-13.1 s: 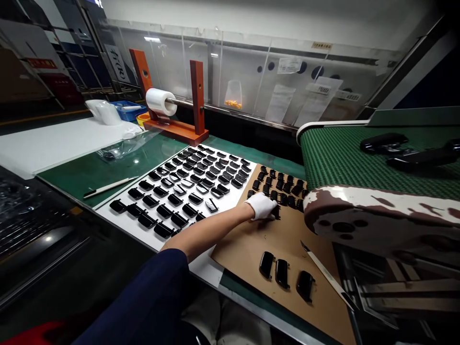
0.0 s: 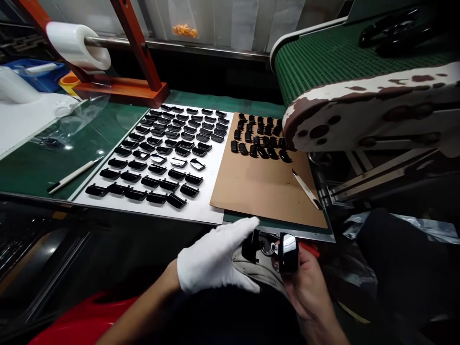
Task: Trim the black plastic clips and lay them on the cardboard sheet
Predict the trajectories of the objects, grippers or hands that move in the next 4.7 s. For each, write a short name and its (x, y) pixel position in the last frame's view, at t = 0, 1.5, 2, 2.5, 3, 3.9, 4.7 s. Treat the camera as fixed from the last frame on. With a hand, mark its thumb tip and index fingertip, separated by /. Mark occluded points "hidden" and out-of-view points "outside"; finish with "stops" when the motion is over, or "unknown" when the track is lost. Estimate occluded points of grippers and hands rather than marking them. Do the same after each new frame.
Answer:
black plastic clip: (251, 246) (250, 279) (230, 253) (225, 190) stops
black plastic clip: (288, 253) (285, 277) (253, 272) (269, 248) (255, 238) (230, 262) (238, 258)
left hand: (258, 291)/(263, 217) (264, 304)/(256, 248) (231, 254)/(237, 242) (251, 247)/(265, 198) (263, 256)/(274, 217) (235, 270)/(240, 244) (240, 263)/(253, 237)

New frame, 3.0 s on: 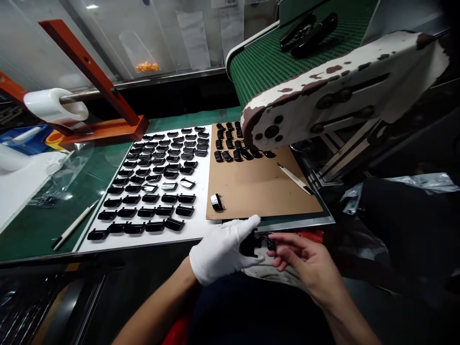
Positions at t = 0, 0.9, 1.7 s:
black plastic clip: (249, 243) (235, 272) (241, 266)
left hand: (262, 259)/(262, 218) (242, 279)/(240, 252) (246, 270)/(251, 242)
right hand: (278, 241)/(268, 236) (251, 263)/(250, 267) (251, 258)/(248, 257)

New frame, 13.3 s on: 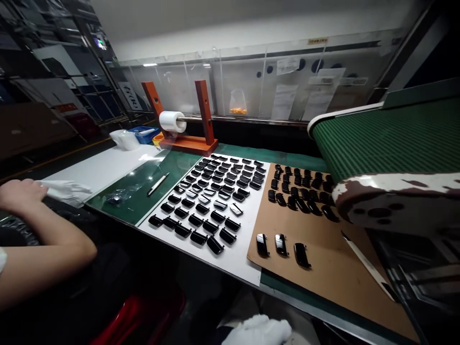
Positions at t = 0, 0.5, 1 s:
black plastic clip: hidden (243, 309) (257, 328)
left hand: outside/(287, 341) (257, 332)/(256, 282) outside/(267, 293)

